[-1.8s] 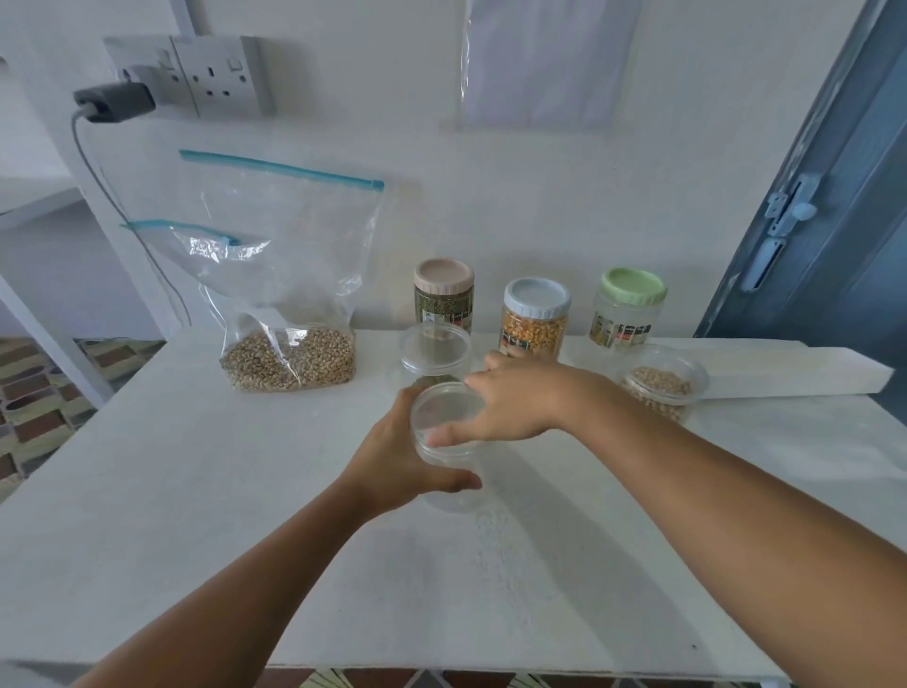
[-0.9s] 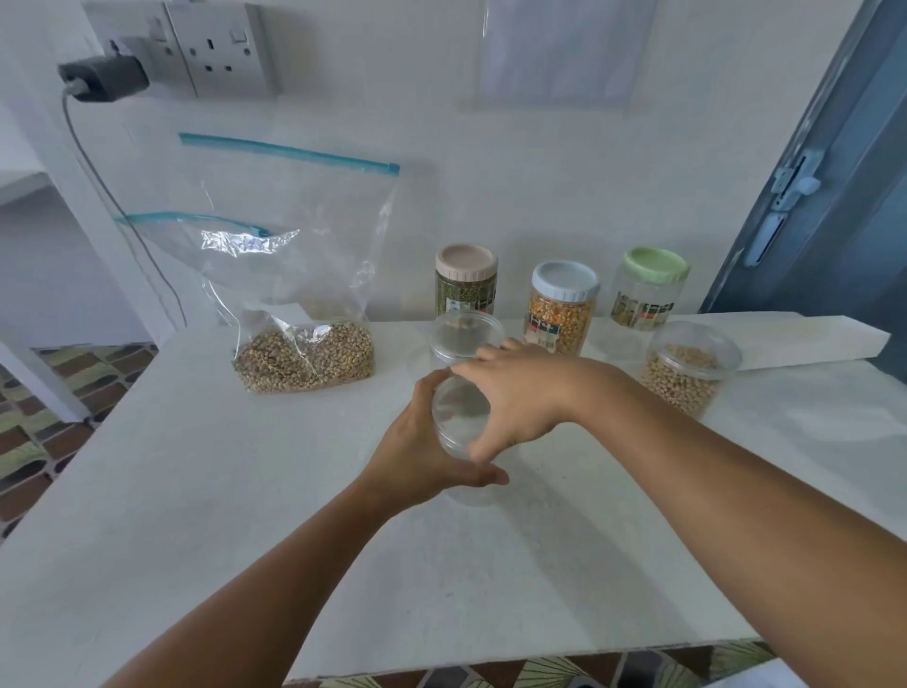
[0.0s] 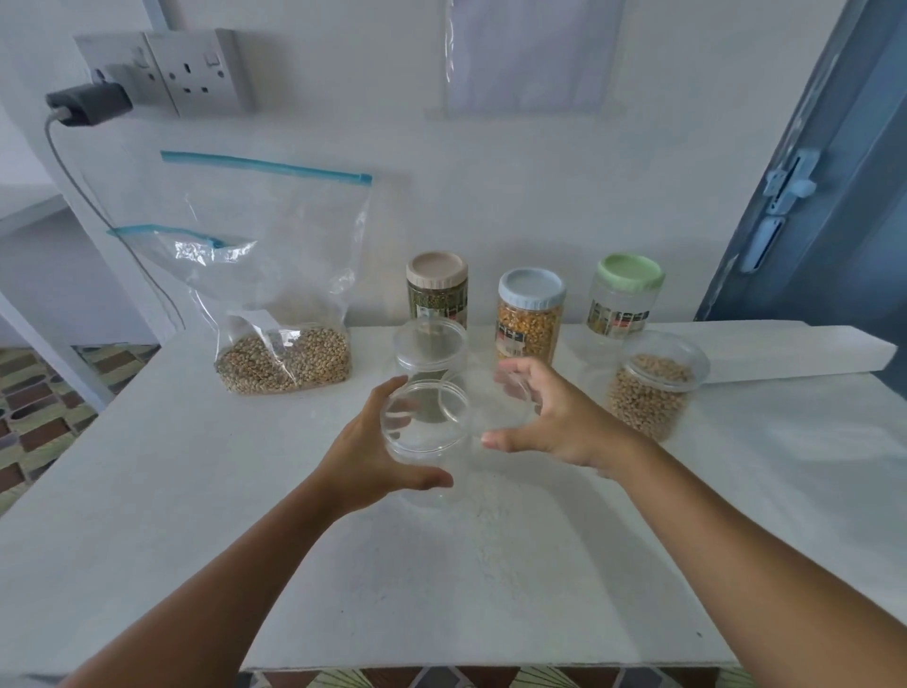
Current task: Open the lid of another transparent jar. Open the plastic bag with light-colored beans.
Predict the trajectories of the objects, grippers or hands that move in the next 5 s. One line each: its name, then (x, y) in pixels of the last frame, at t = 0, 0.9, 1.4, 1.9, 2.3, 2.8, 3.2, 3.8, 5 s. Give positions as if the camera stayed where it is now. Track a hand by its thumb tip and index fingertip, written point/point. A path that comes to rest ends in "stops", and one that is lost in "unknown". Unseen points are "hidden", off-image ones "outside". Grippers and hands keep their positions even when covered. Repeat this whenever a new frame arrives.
clear round jar lid: (503, 404) (510, 433) (513, 447) stops
transparent plastic jar: (428, 447) (399, 448) stops
zip bag of light-colored beans: (264, 321) (264, 321) (264, 321) (256, 313) (257, 311) (267, 319) (267, 317) (262, 317) (257, 355)
left hand: (452, 485)/(417, 379) (414, 484)/(378, 395) (231, 296)/(217, 259) (221, 234)/(225, 228) (225, 229)/(228, 223) (136, 243)/(135, 232) (169, 241)/(113, 218) (206, 220)/(215, 246) (195, 228)/(205, 242)
right hand: (482, 447)/(497, 370) (394, 459)/(410, 372) (311, 293)/(315, 253) (245, 231)/(241, 226) (230, 227)/(233, 213) (286, 248)/(296, 246) (248, 266)/(268, 274) (229, 254)/(215, 254) (240, 187)/(213, 185)

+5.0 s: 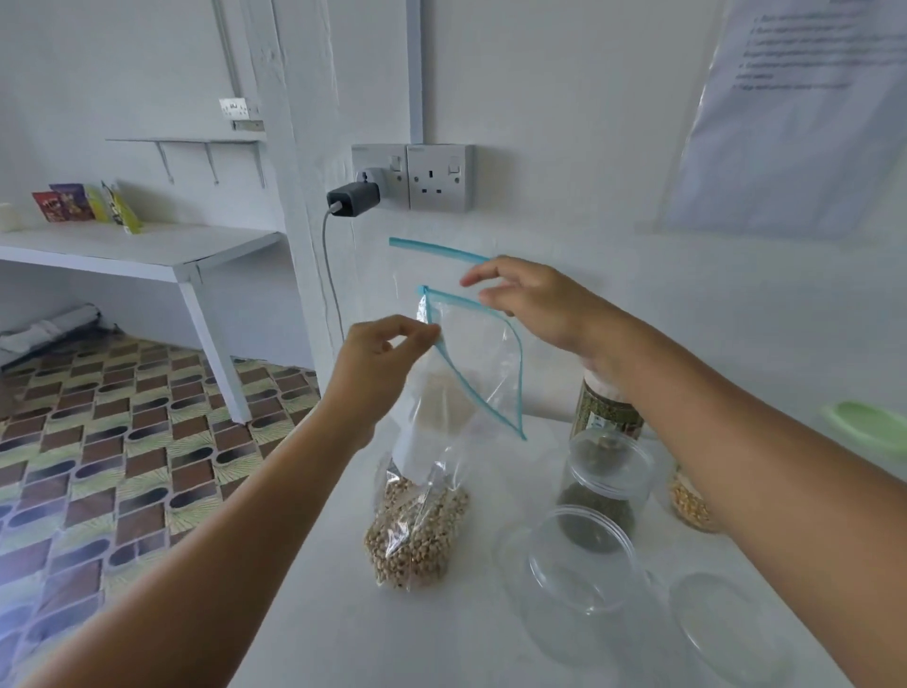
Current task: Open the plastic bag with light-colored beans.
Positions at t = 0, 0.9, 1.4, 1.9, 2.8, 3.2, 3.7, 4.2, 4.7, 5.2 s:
zip bag of light-colored beans: (439, 440) (450, 452) (437, 424) (445, 418) (440, 424) stops
left hand: (435, 322)/(440, 336) (397, 477)/(400, 466) (336, 445)/(351, 433) (341, 409)/(338, 387) (343, 443)/(359, 423) (338, 421)/(346, 409) (310, 387)/(291, 375) (301, 373)/(274, 371) (312, 392)/(312, 384) (338, 445)/(357, 422)
right hand: (484, 292)/(460, 286) (494, 341)/(449, 341) (519, 336)/(478, 335) (532, 324)/(490, 316) (521, 349)/(485, 338) (535, 359)/(500, 348) (545, 348)/(509, 339) (545, 349)/(511, 337) (550, 348)/(516, 336) (544, 360)/(507, 354)

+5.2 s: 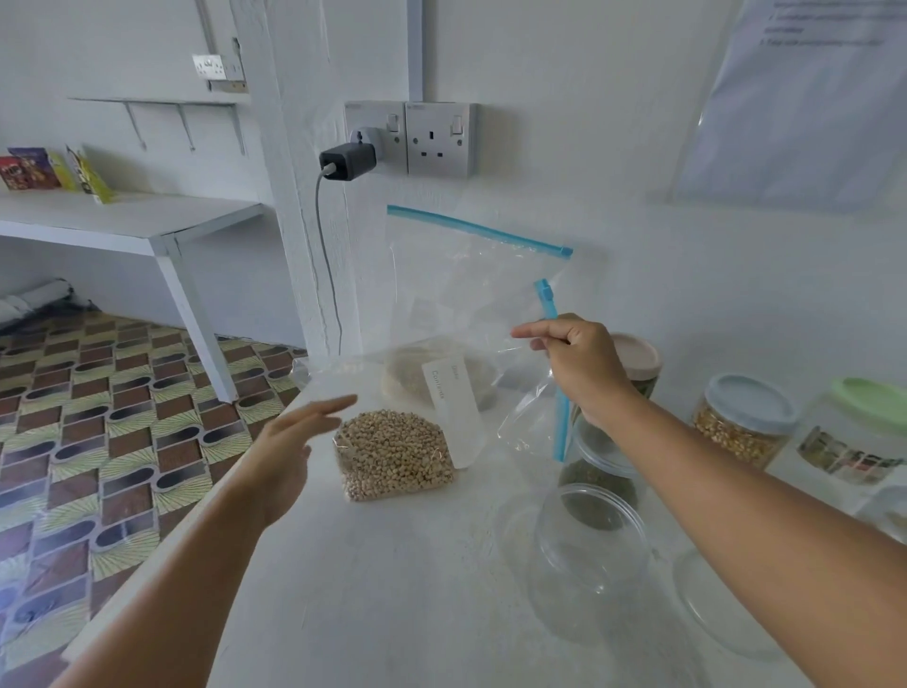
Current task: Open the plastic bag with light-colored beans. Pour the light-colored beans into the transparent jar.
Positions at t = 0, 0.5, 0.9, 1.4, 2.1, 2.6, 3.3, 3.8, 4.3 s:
zip bag of light-colored beans: (442, 406) (430, 415) (422, 403) (427, 371) (460, 384) (470, 379) (474, 354) stops
left hand: (336, 425)/(356, 402) (335, 425)/(345, 407) (351, 431)/(356, 415) (330, 373)/(330, 355) (320, 332)/(314, 313) (356, 333)/(336, 291) (356, 258)/(344, 219) (353, 255)/(341, 216) (354, 246)/(347, 207)
right hand: (552, 336)/(514, 330) (519, 388)/(491, 364) (507, 357)/(473, 353) (543, 298)/(505, 282) (626, 361)/(593, 338) (596, 393)/(612, 332) (624, 374)/(615, 325) stops

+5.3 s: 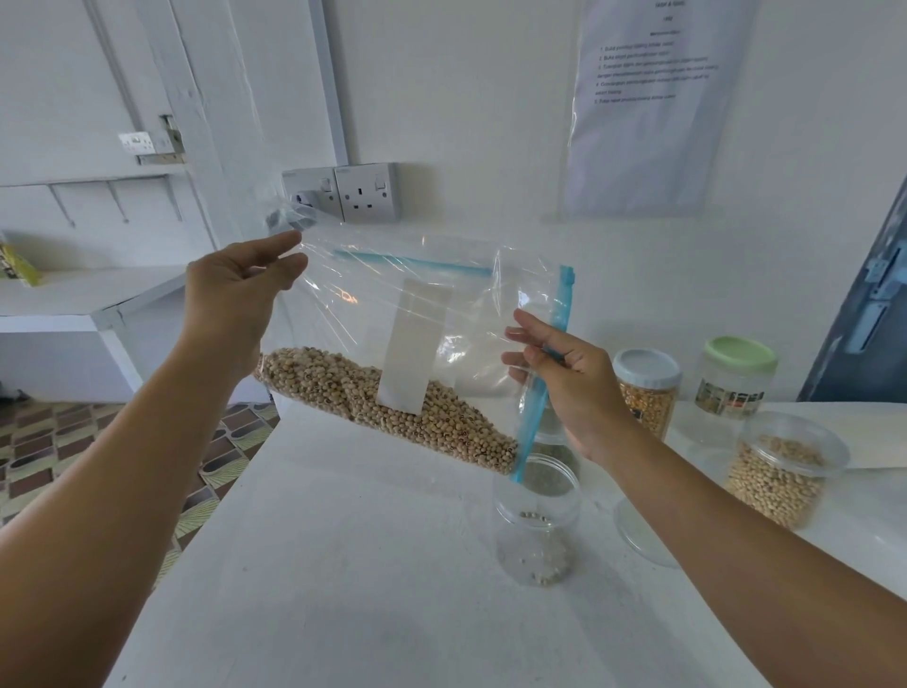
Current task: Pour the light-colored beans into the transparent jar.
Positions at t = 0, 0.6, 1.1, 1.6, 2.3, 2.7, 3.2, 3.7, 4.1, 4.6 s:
left hand: (303, 264)/(291, 234) (304, 250)/(293, 220) (303, 239)/(295, 212) (305, 236)/(298, 210) (303, 234)/(298, 209) (303, 235)/(298, 210) (304, 234)/(296, 207) (306, 233)/(299, 206) stops

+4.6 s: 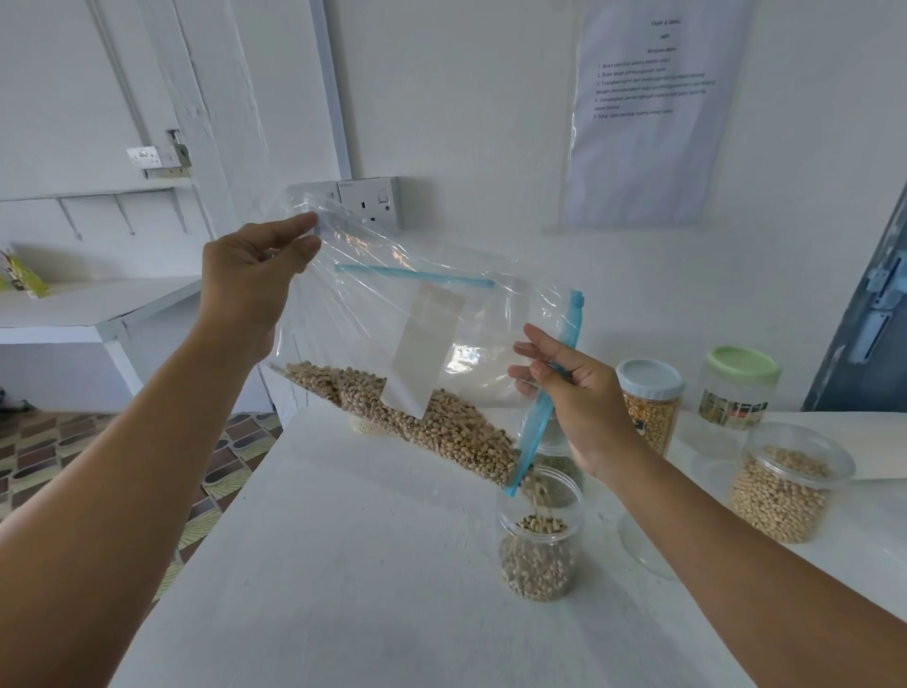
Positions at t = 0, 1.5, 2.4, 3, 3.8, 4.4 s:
left hand: (314, 244)/(307, 218) (323, 236)/(314, 210) (320, 228)/(310, 200) (323, 225)/(315, 197) (321, 218)/(315, 191) (329, 221)/(322, 193)

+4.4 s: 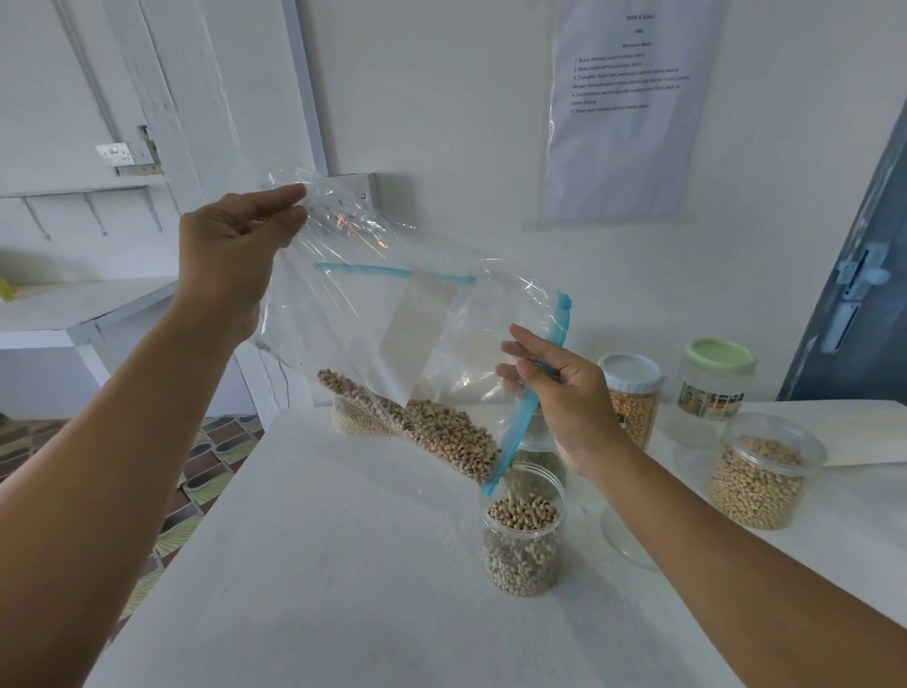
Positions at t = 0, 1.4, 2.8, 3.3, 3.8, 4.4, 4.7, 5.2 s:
zip bag of light-colored beans: (411, 342) (418, 342) (424, 340) (427, 342) (428, 342) (433, 339) stops
left hand: (301, 218)/(293, 189) (312, 210)/(305, 184) (319, 202)/(313, 174) (333, 203)/(325, 176) (339, 204)/(331, 176) (343, 198)/(334, 171) (351, 202)/(345, 174) (352, 189)/(347, 164)
right hand: (522, 365)/(512, 333) (527, 366)/(518, 336) (531, 367)/(521, 340) (502, 399)/(521, 339) (521, 387)/(527, 333) (516, 399)/(531, 333) stops

